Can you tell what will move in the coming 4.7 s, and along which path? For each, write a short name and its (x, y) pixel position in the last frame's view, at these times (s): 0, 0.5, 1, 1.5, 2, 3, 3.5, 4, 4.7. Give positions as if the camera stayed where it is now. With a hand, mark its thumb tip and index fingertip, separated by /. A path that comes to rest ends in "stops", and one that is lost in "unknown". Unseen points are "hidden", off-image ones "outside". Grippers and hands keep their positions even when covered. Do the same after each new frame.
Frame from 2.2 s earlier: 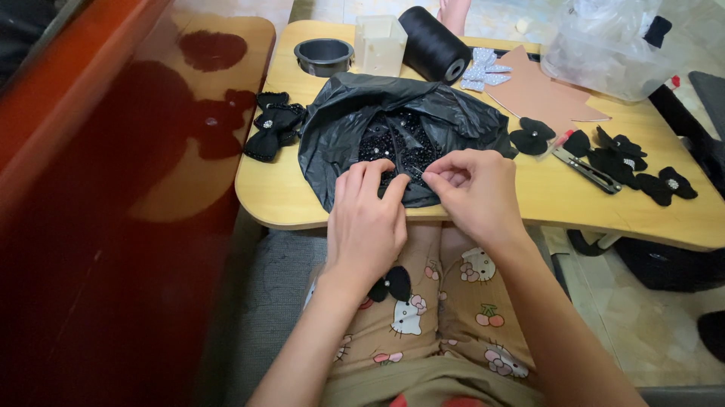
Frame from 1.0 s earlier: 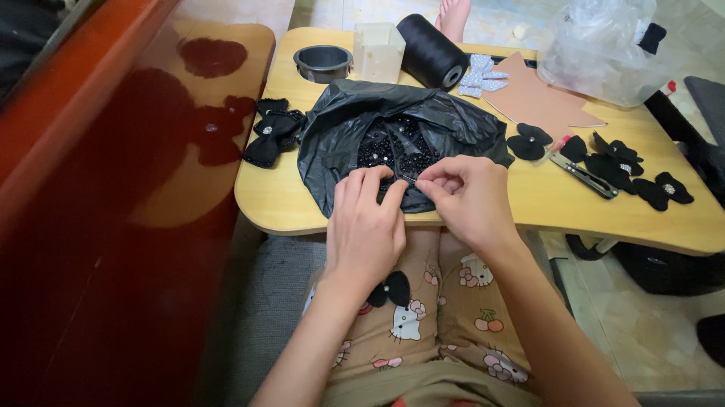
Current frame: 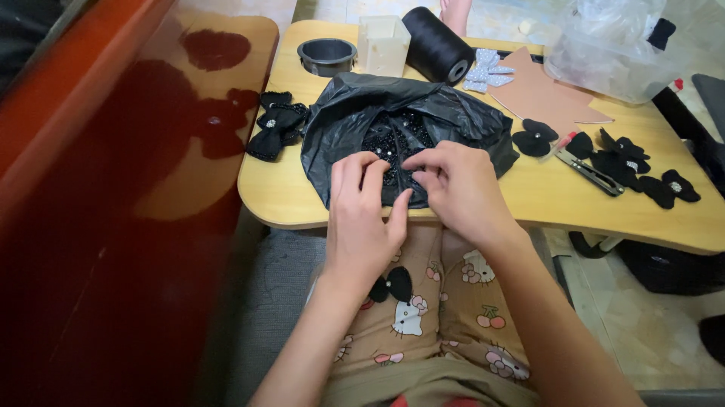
threaded sewing needle: (412, 172) (413, 167) (415, 163) (404, 182) (403, 184) (404, 181) (409, 175) stops
left hand: (409, 194)/(390, 174) (404, 201)/(372, 191) (393, 207)/(389, 186) (394, 207)/(401, 193) stops
right hand: (423, 178)/(408, 171) (420, 180)/(416, 175) (428, 168)/(424, 167) (420, 189)/(414, 188) (418, 190)/(413, 189) (412, 185)/(396, 179) (421, 182)/(416, 181) (418, 181)/(414, 182) (415, 180)/(401, 165)

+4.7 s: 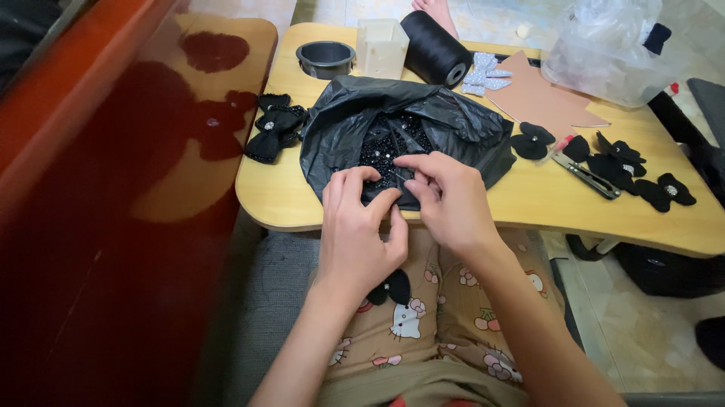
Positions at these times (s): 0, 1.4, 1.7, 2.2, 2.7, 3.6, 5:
threaded sewing needle: (401, 177) (400, 177) (401, 178) (402, 182) (400, 183) (426, 186) (429, 193)
left hand: (393, 210)/(398, 198) (394, 211)/(397, 200) (394, 210)/(397, 199) (394, 211)/(397, 198) (394, 210)/(397, 199) (393, 215)/(412, 195) (394, 217)/(414, 195)
right hand: (412, 183)/(399, 168) (414, 183)/(408, 182) (416, 183)/(410, 183) (416, 188)/(410, 187) (413, 190)/(408, 187) (449, 194)/(441, 189) (447, 202)/(442, 196)

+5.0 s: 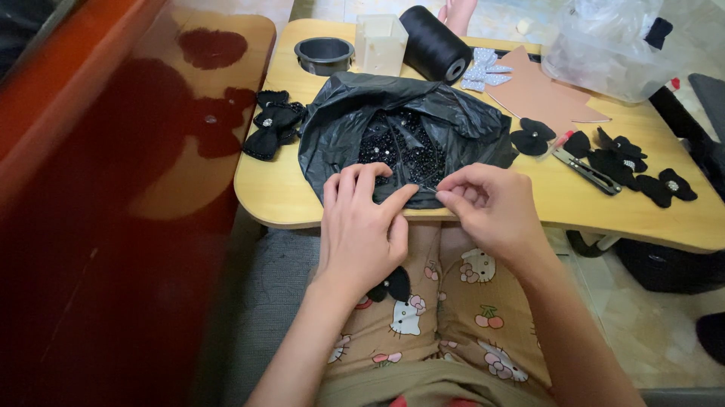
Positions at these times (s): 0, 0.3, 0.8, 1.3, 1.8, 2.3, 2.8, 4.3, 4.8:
black fabric bow with rhinestone center: (386, 285) (386, 285) (386, 285) (386, 285) (386, 285) (386, 285) hidden (418, 234) (418, 232)
threaded sewing needle: (428, 190) (426, 189) (437, 176) (421, 175) (431, 174) (430, 182) hidden hidden hidden
left hand: (393, 214)/(413, 192) (393, 214)/(413, 193) (392, 203)/(411, 181) (414, 170)/(430, 171) (430, 178)/(443, 200) (435, 199)/(432, 220) (455, 204)/(455, 232) (425, 193)/(431, 219) (428, 211)/(429, 230)
right hand: (446, 199)/(441, 193) (443, 196)/(425, 183) (452, 181)/(445, 178) (428, 186)/(421, 175) (439, 172)/(451, 169) (437, 184)/(437, 183) (523, 149)/(515, 156) (546, 159)/(551, 153) (434, 203)/(427, 219)

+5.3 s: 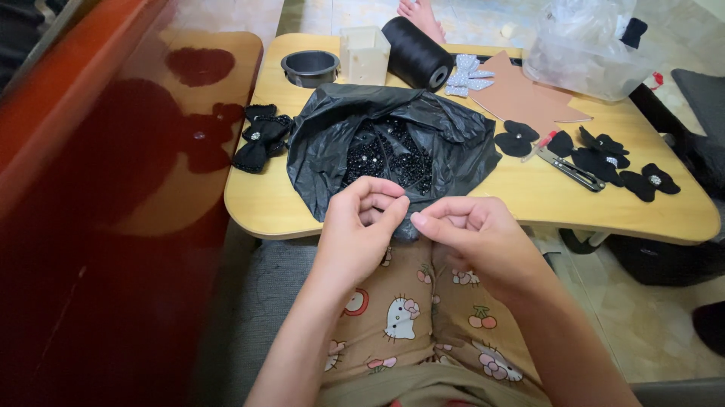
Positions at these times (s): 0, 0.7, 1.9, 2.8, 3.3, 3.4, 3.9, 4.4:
black fabric bow with rhinestone center: (403, 227) (414, 214) (429, 229) (437, 239) (436, 236) (435, 236) (437, 233) (440, 232)
left hand: (403, 205)/(401, 198) (443, 238)/(432, 201) (422, 212)/(430, 204) (432, 213)/(431, 218) (429, 216)/(429, 217) (429, 216)/(429, 216) (431, 216)/(429, 210) (433, 214)/(433, 211)
right hand: (419, 225)/(414, 230) (435, 205)/(427, 207) (447, 201)/(441, 192) (448, 207)/(446, 199) stops

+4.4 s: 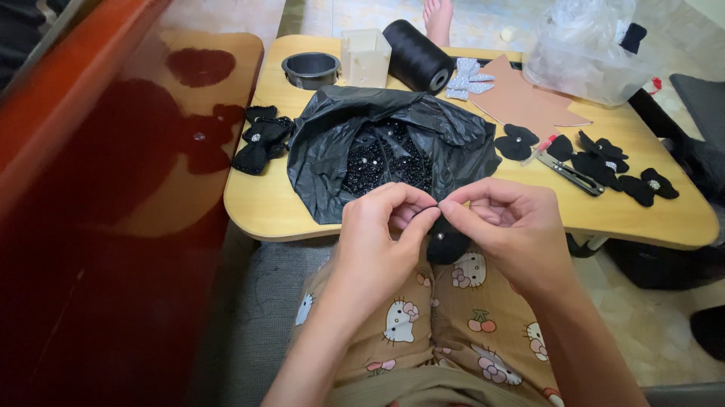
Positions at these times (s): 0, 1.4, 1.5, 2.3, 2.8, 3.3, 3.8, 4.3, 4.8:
black fabric bow with rhinestone center: (441, 235) (314, 201) (319, 201) (397, 210) (397, 210) (398, 210) (400, 211) (417, 221) (429, 238)
threaded sewing needle: (437, 205) hidden hidden (398, 192) (400, 192) (400, 191) (402, 189) (413, 178) (414, 182)
left hand: (434, 216)/(434, 214) (293, 184)/(296, 185) (299, 183)/(303, 185) (387, 194)/(388, 189) (386, 192)/(390, 189) (388, 195)/(389, 191) (390, 195)/(392, 191) (411, 205)/(414, 197) (424, 229)/(425, 223)
right hand: (446, 211)/(447, 200) (562, 176)/(561, 176) (595, 157)/(599, 171) (411, 214)/(400, 205) (413, 214)/(400, 204) (413, 213)/(402, 204) (414, 213)/(405, 207) (424, 194)/(432, 194) (541, 149)/(535, 153)

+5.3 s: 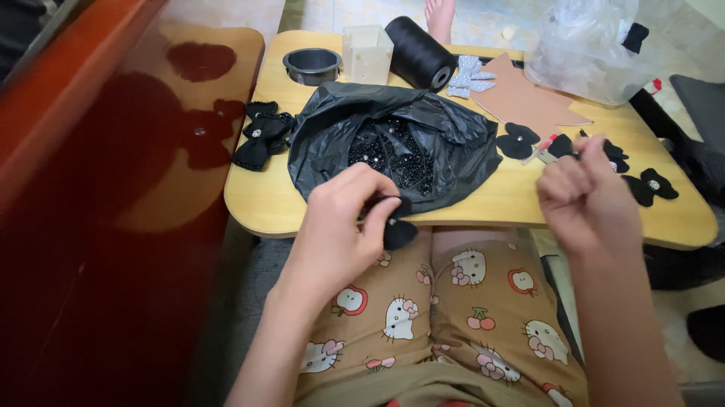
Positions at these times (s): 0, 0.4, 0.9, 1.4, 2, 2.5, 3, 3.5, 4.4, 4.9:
black fabric bow with rhinestone center: (392, 222) (378, 198) (399, 205) (409, 221) (414, 217) (409, 211) (391, 201) (405, 209) (399, 209) (411, 217)
threaded sewing needle: (418, 182) (418, 185) (408, 190) (408, 206) (418, 209) (416, 202) (414, 196) (409, 195) (416, 194) (414, 210)
left hand: (390, 205)/(391, 201) (360, 181)/(362, 183) (384, 189)/(385, 188) (402, 192)/(402, 194) (405, 194)/(405, 196) (399, 181)/(404, 187) (372, 184)/(373, 182) (394, 188)/(394, 189) (382, 192)/(383, 187) (395, 195)/(399, 192)
right hand: (602, 135)/(588, 148) (427, 193)/(425, 188) (413, 206)/(415, 194) (407, 213)/(404, 206) (422, 217)/(419, 216) (422, 215)/(415, 217) (422, 206)/(417, 198) (414, 208)/(409, 199) (425, 202)/(421, 194) (415, 205)/(413, 205)

